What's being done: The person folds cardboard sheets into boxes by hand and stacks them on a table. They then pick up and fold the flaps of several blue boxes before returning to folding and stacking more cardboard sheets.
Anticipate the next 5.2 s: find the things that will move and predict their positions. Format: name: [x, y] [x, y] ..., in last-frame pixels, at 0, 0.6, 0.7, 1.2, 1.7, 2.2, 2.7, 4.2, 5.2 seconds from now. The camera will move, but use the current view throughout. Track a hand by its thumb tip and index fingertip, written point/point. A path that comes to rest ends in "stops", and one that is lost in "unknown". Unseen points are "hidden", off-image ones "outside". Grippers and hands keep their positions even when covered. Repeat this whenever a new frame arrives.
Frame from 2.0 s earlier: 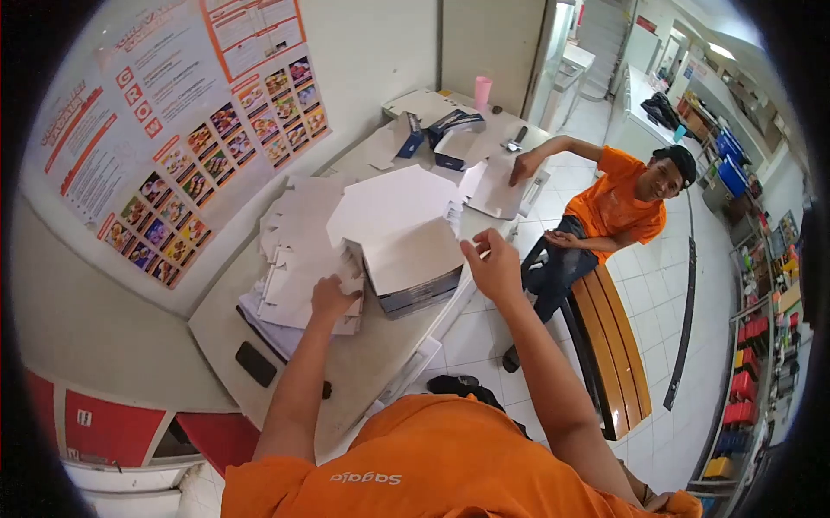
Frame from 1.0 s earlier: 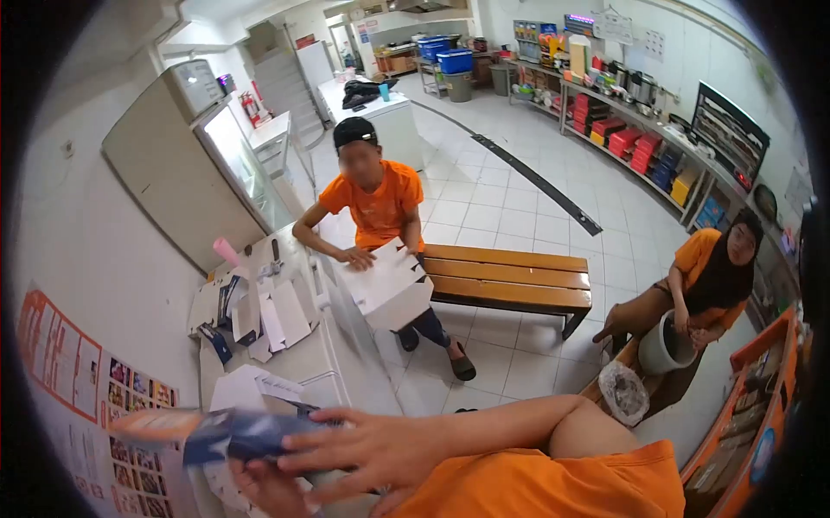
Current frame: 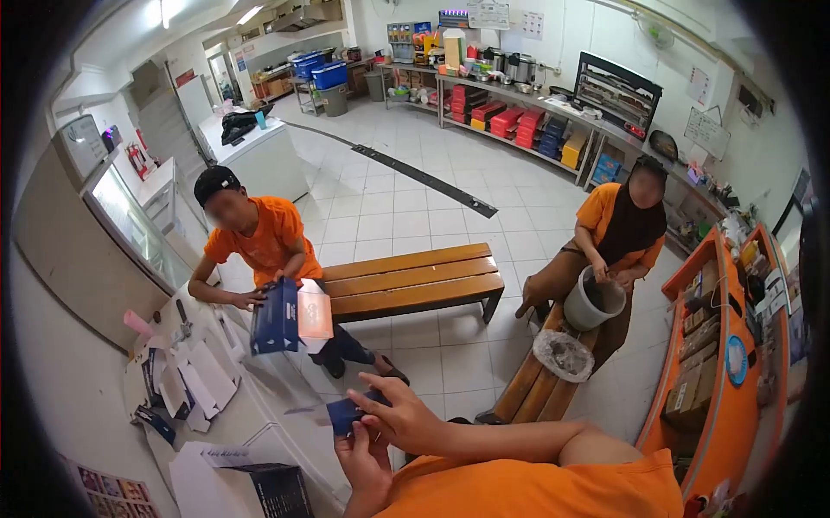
blue and orange cardboard box: [345, 416] [396, 418] [390, 429] [388, 458] [358, 408] [382, 404] [332, 423] [341, 463] [214, 498]
left hand: [349, 416]/[348, 404] [371, 450]/[374, 439] [372, 454]/[371, 438] [376, 463]/[334, 436] [340, 444]/[323, 426] [337, 425]/[343, 412] [333, 425]/[341, 417] [384, 484]/[333, 463] outside
right hand: [363, 424]/[346, 396] [395, 432]/[379, 416] [394, 443]/[379, 429] [392, 467]/[381, 451] [410, 397]/[404, 384] [377, 454]/[377, 445] [373, 447]/[376, 444] [358, 462]/[333, 425] [219, 471]/[205, 453]

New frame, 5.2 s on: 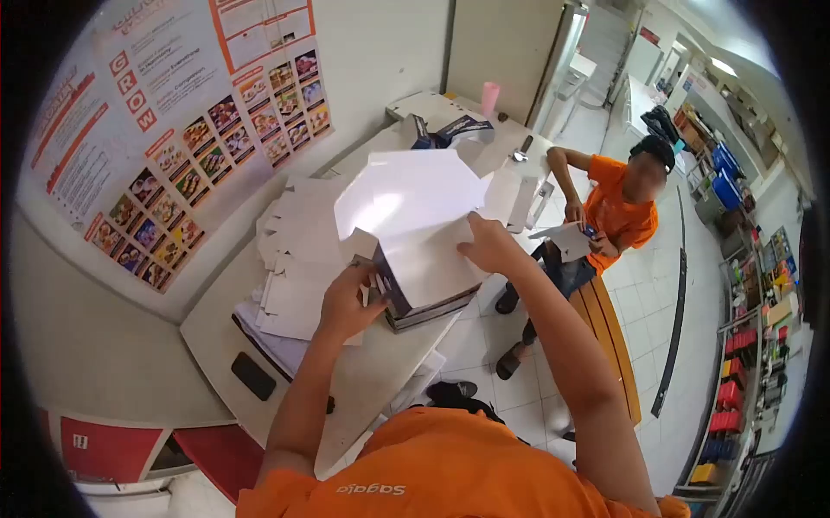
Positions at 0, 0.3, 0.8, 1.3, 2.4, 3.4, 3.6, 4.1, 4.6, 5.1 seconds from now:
blue and orange cardboard box: [418, 240] [418, 240] [417, 247] [426, 256] stops
blue and orange cardboard box: [306, 259] [306, 259] [306, 259] [307, 264] [527, 192] [617, 400] [589, 388] [557, 448] [575, 428] [564, 445]
left hand: [385, 294]/[378, 265] [384, 293]/[374, 268] [377, 304]/[389, 280] [355, 303]/[340, 284] [502, 339]/[468, 284] [581, 398]/[589, 397] [565, 383]/[573, 380] [542, 429]/[547, 432] [552, 413]/[560, 406] [546, 429]/[558, 407]
right hand: [460, 245]/[470, 225] [470, 243]/[471, 233] [465, 243]/[467, 235] [502, 252]/[516, 245] [520, 444]/[549, 414] [582, 411]/[613, 395] [576, 430]/[610, 412] [645, 475]/[658, 471] [587, 456]/[603, 435] [559, 440]/[572, 431]

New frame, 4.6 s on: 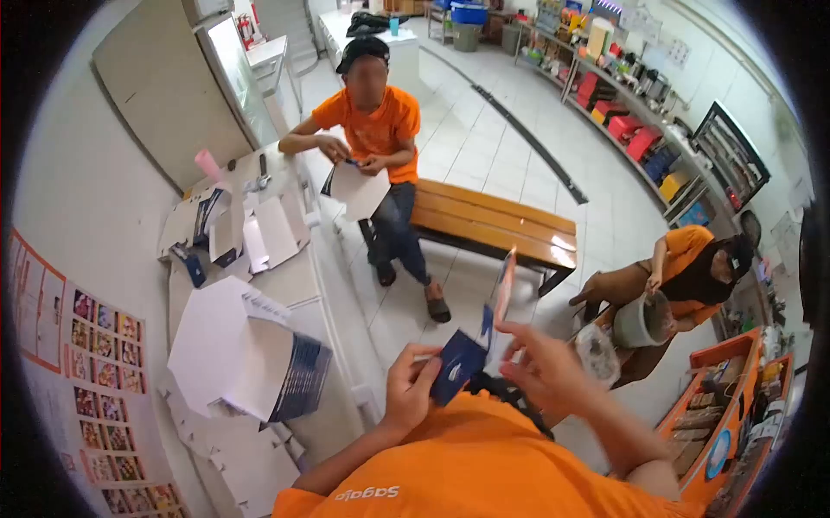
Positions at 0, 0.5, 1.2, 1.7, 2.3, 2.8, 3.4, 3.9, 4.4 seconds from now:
blue and orange cardboard box: [463, 360] [472, 378] [475, 329] [453, 309] [434, 327] [438, 317] [458, 319] [437, 369] [447, 342]
left hand: [441, 359]/[443, 346] [456, 371]/[445, 345] [437, 350]/[438, 332] [448, 324]/[454, 314] [435, 315]/[446, 313] [440, 313]/[447, 312] [447, 348]/[450, 347] [461, 379]/[465, 347] [475, 374]/[452, 333]
right hand: [504, 369]/[500, 334] [476, 370]/[482, 348] [521, 333]/[520, 325] [467, 356]/[494, 342] [466, 340]/[475, 327] [465, 343]/[471, 337] [459, 352]/[469, 329] [470, 381]/[471, 373] [476, 339]/[466, 325]

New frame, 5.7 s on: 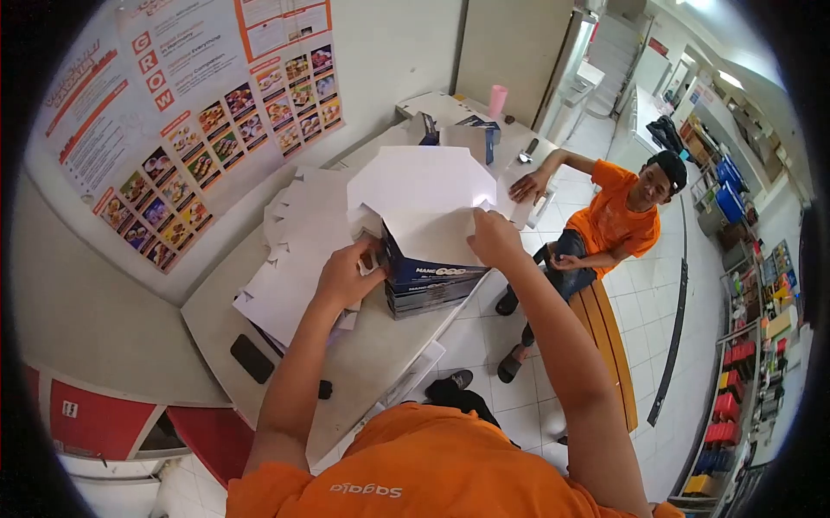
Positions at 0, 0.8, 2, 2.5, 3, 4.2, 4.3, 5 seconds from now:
blue and orange cardboard box: [428, 227] [411, 229] stops
blue and orange cardboard box: [305, 253] [305, 259] [266, 238] [624, 408] [590, 377] [527, 434] [522, 439] [573, 412]
left hand: [386, 267]/[376, 250] [342, 311]/[322, 280] [261, 251]/[259, 230] [558, 463]/[564, 458] [582, 382]/[583, 389] [527, 427]/[553, 402] [528, 433]/[554, 397] [549, 401]/[554, 392]
right hand: [469, 234]/[478, 217] [468, 226]/[478, 223] [526, 482]/[531, 477] outside/[561, 490] [574, 411]/[599, 393] [538, 441]/[547, 426] [533, 437]/[538, 424] [582, 451]/[578, 442]

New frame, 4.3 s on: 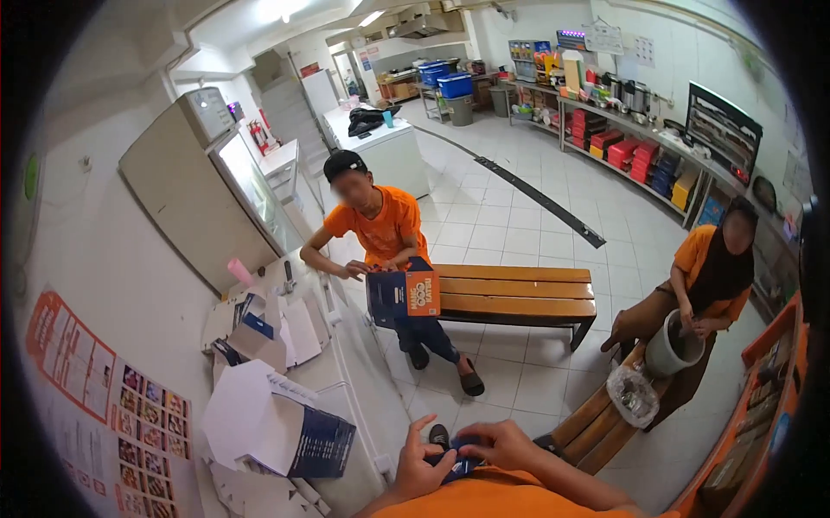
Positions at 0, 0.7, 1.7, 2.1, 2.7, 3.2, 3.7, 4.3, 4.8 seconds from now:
blue and orange cardboard box: [458, 457] [460, 402] [438, 409] [454, 407] [433, 453] [418, 457] [278, 406] [252, 404] [262, 417]
left hand: [452, 451]/[433, 415] [428, 425]/[428, 414] [446, 401]/[444, 392] [463, 436]/[466, 436] [446, 466]/[433, 430] [432, 487]/[407, 453] [265, 471]/[231, 461] [263, 464]/[246, 456] [266, 472]/[246, 458]
right hand: [462, 448]/[459, 433] [519, 399]/[513, 394] [474, 417]/[482, 406] [464, 436]/[472, 411] [461, 461]/[464, 456] [422, 435]/[410, 389] [266, 397]/[264, 373] [269, 399]/[270, 378] [282, 396]/[277, 382]

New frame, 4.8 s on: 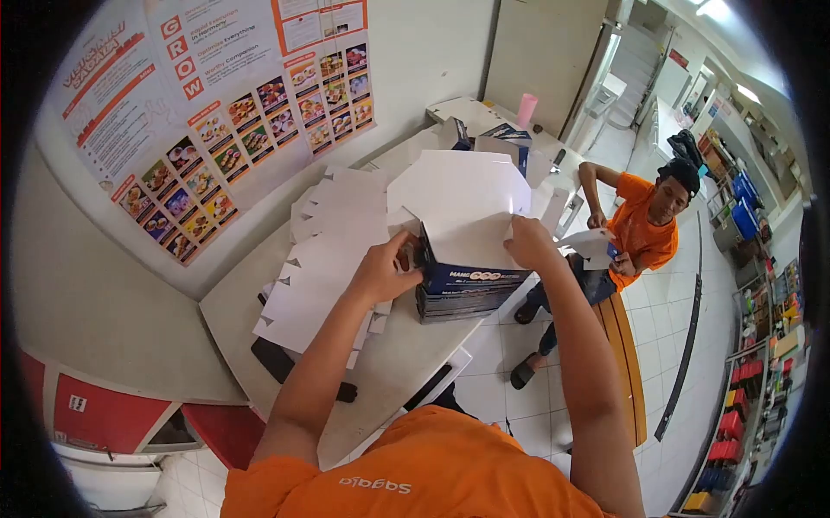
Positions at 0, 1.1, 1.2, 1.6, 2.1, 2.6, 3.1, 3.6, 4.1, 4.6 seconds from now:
blue and orange cardboard box: [463, 227] [459, 243] stops
blue and orange cardboard box: [327, 259] [327, 259] [329, 264] [329, 263] [260, 176] [581, 380] [539, 379] [538, 381] [513, 421] [505, 418]
left hand: [417, 270]/[418, 239] [410, 287]/[392, 254] [383, 311]/[363, 282] [334, 299]/[330, 302] [272, 197]/[258, 184] [585, 403]/[588, 394] [567, 406]/[568, 404] [560, 405]/[564, 395] [527, 415]/[535, 407] [523, 418]/[536, 369]
right hand: [506, 241]/[515, 228] [504, 234]/[522, 237] [528, 242]/[539, 245] [577, 377]/[578, 376] [604, 429]/[612, 424] [568, 447]/[609, 418] [572, 437]/[590, 414] [558, 417]/[585, 399] [539, 435]/[545, 416] [525, 445]/[547, 423]

